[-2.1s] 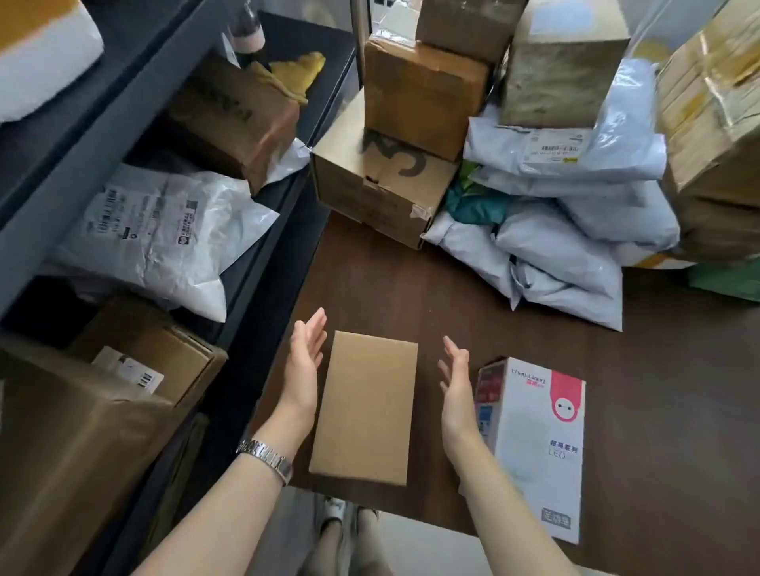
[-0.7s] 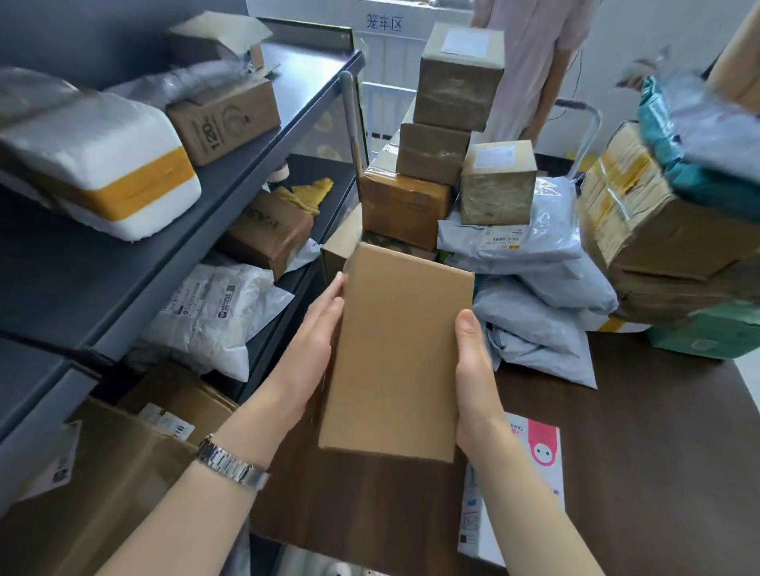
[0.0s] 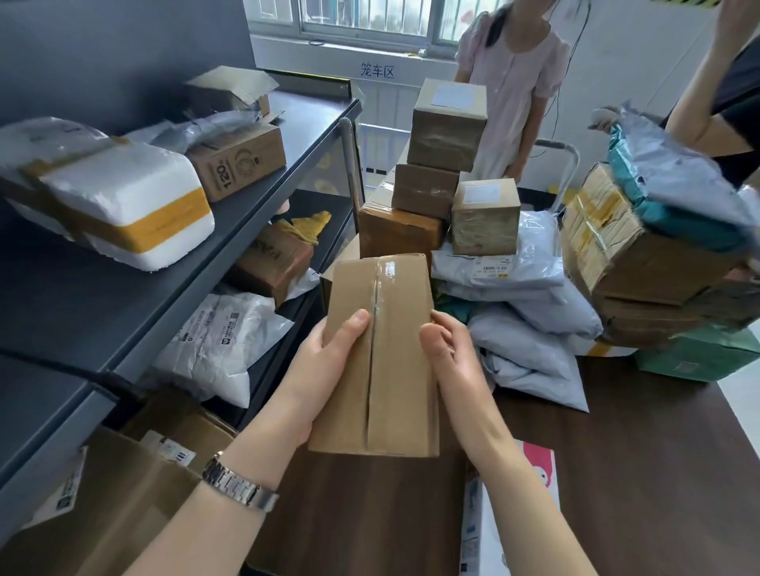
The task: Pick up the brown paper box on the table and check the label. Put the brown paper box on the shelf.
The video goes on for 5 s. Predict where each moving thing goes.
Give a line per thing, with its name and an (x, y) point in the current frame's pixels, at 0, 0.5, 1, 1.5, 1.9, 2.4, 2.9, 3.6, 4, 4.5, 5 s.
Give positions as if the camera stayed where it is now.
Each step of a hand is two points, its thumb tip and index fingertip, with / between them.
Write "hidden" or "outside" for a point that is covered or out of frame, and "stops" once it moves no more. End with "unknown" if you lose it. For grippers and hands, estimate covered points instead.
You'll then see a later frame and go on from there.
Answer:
brown cardboard box with blue-edged sticker: (378, 354) (399, 350) (372, 330) (330, 271) (222, 487) hidden hidden hidden hidden hidden hidden
left hand: (366, 310)/(370, 315) (358, 318)/(356, 312) (342, 297)/(318, 258) (271, 258)/(260, 194) (72, 426)/(2, 297) unknown
right hand: (422, 332)/(424, 304) (469, 329)/(426, 325) (434, 307)/(430, 297) (405, 242)/(409, 236) (351, 303)/(352, 270) unknown

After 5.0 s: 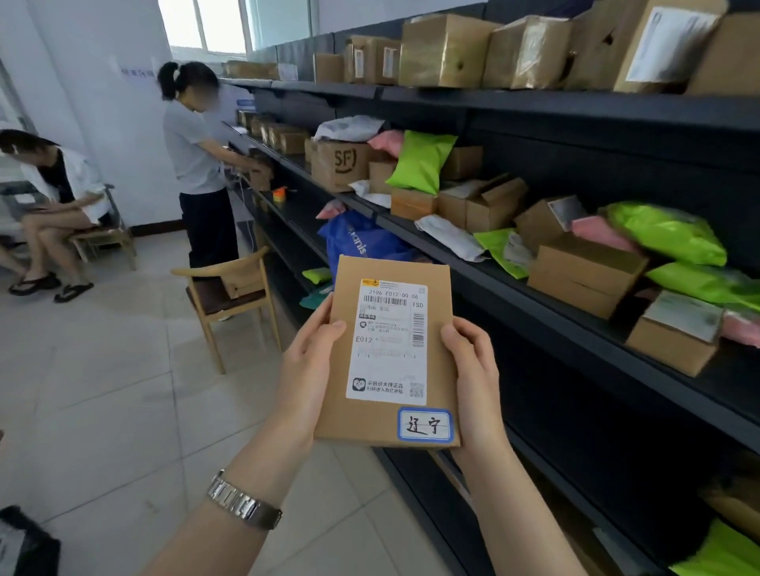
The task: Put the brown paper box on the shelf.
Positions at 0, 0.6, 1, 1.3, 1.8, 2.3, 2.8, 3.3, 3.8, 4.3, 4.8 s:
brown cardboard box with blue-edged sticker: (389, 350) (420, 294) (407, 313) (409, 324) (436, 324) (442, 318) (447, 314) (447, 314) hidden hidden hidden
left hand: (339, 322)/(343, 292) (404, 277)/(410, 260) (399, 300)/(409, 285) (404, 307)/(414, 300) (437, 300)/(438, 301) (449, 290)/(449, 293) (428, 287)/(440, 286) (403, 183)/(423, 169) (567, 280)/(706, 268) unknown
right hand: (441, 328)/(443, 320) (451, 292)/(453, 286) (427, 308)/(436, 308) (427, 322)/(435, 321) (460, 322)/(463, 319) (473, 315)/(477, 319) (473, 315)/(473, 311) (418, 287)/(465, 262) unknown

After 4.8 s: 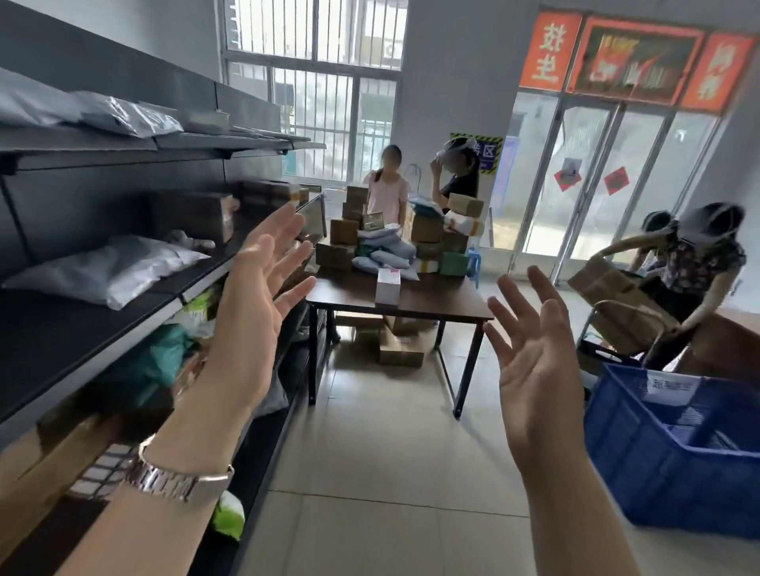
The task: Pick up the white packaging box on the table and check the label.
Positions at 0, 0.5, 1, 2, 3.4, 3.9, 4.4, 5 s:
white and pink LED bulb box: (388, 286) (388, 286) (388, 286) (388, 286) (391, 256) (400, 221) (400, 214) (405, 201)
left hand: (263, 241)/(298, 204) (326, 202)/(341, 187) (348, 191)/(357, 184) (369, 216)/(374, 215) (387, 243)/(384, 251) (390, 212)/(389, 211) (400, 203)/(396, 210) (391, 197)/(393, 196)
right hand: (552, 300)/(525, 264) (466, 225)/(454, 217) (433, 201)/(426, 197) (418, 222)/(412, 217) (397, 245)/(398, 251) (414, 216)/(406, 221) (415, 210)/(408, 216) (414, 201)/(405, 207)

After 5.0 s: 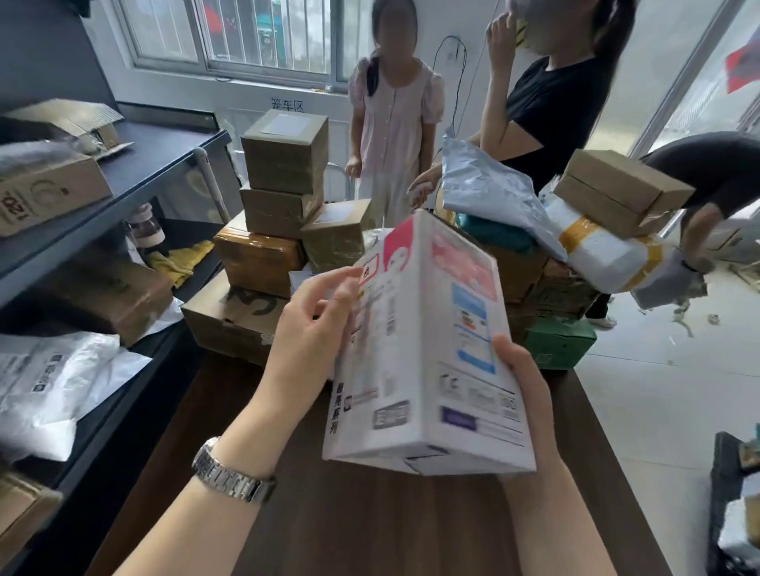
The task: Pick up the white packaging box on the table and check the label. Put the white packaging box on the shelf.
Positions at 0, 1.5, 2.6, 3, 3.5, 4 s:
white and pink LED bulb box: (427, 350) (336, 293) hidden hidden hidden hidden
left hand: (356, 278)/(365, 266) (281, 253)/(273, 214) unknown
right hand: (484, 343)/(430, 329) (394, 279)/(401, 245) unknown

